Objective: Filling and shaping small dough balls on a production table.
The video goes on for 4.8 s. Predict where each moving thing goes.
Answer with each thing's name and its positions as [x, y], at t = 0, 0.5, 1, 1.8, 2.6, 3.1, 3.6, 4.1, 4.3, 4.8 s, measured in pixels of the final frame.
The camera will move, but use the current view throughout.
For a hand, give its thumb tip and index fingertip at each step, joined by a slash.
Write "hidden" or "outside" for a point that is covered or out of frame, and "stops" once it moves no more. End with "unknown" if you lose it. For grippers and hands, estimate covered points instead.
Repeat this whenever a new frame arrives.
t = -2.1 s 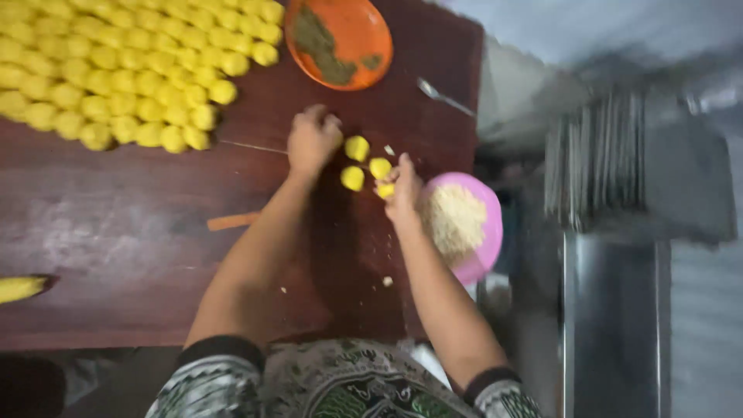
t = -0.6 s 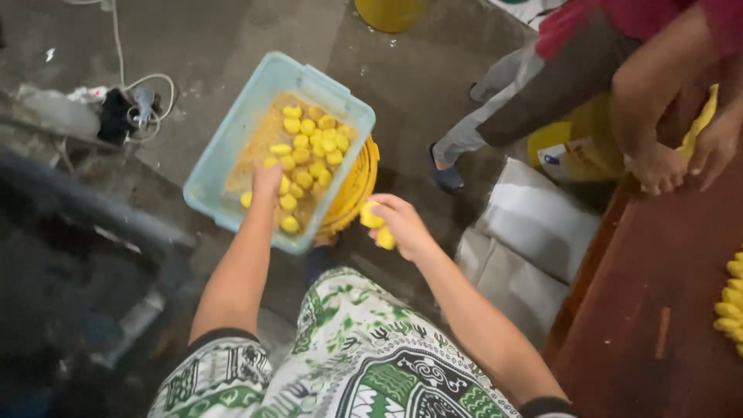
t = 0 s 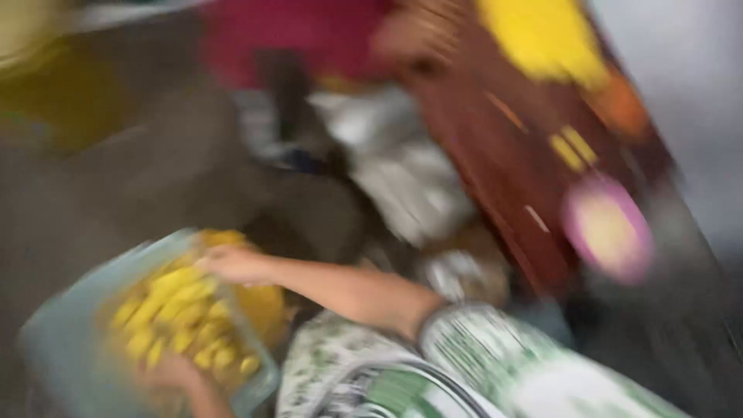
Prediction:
light blue plastic tub: [145, 337] [145, 337] [145, 337] [145, 337] [14, 396] [17, 407] outside outside [10, 395] [56, 373]
pile of crumb-coated yellow dough balls: [180, 319] [180, 319] [180, 319] [180, 319] [15, 347] [24, 356] [13, 368] outside [7, 381] [50, 367]
yellow dough ball: [579, 144] [579, 144] [567, 208] [216, 288] hidden hidden hidden hidden hidden hidden
yellow dough ball: [565, 152] [568, 187] [452, 225] [164, 319] hidden hidden hidden hidden hidden hidden
left hand: [168, 338]/[147, 340] [237, 278]/[229, 270] [316, 294]/[306, 279] [153, 298]/[162, 286] outside outside outside outside outside outside/[41, 395]
right hand: [207, 265]/[208, 263] [561, 185]/[553, 192] [560, 200]/[560, 212] [209, 261]/[211, 263] outside/[15, 281] outside/[8, 294] outside outside outside outside/[9, 369]

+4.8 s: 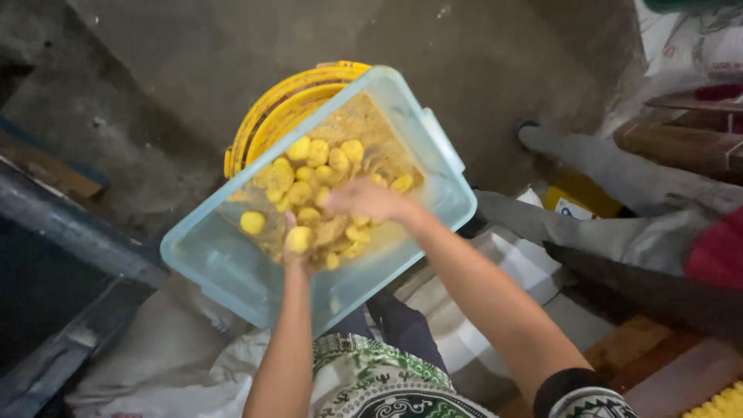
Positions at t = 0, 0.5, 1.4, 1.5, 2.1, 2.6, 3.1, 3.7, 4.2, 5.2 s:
light blue plastic tub: [319, 203] [325, 208] [333, 211] [328, 217] [331, 209] [334, 216] [316, 217] [328, 205] [325, 175] [325, 175]
pile of crumb-coated yellow dough balls: [323, 197] [329, 204] [349, 193] [340, 202] [337, 191] [334, 206] [316, 192] [333, 188] [337, 153] [337, 153]
left hand: [286, 216]/[307, 211] [270, 189]/[249, 185] [345, 168]/[326, 144] [356, 170]/[340, 144] [304, 237]/[279, 230] [311, 228]/[332, 221] [312, 248]/[305, 220] [332, 205]/[324, 191] [282, 215]/[313, 192] [280, 125]/[316, 120]
right hand: [330, 195]/[339, 199] [364, 181]/[358, 177] [406, 162]/[396, 158] [381, 167]/[367, 163] [391, 190]/[403, 187] [368, 218]/[353, 219] [356, 216]/[352, 196] [372, 189]/[378, 178] [333, 241]/[335, 211] [333, 194]/[342, 165]

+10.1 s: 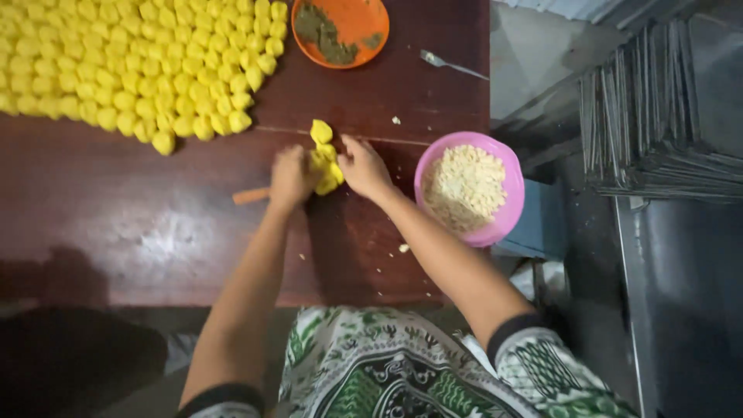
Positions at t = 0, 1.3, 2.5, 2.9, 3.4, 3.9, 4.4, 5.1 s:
cluster of yellow dough pieces: [325, 170] [391, 147] stops
yellow dough piece: hidden [407, 217] [438, 204] stops
yellow dough piece: hidden [352, 218] [347, 211] [354, 218] [363, 228] [436, 185] [472, 174] [484, 192]
left hand: [317, 169]/[303, 156] [337, 220]/[339, 198] [337, 194]/[329, 168] [385, 183]/[379, 157] [360, 229]/[355, 219] [430, 180]/[430, 175] [473, 180]/[470, 163] [483, 195]/[483, 175]
right hand: [340, 154]/[345, 134] [423, 175]/[431, 164] [456, 256]/[451, 237] [515, 202]/[516, 192] [493, 212]/[485, 201] [500, 189]/[495, 176] [486, 184]/[483, 169] [496, 197]/[492, 183]

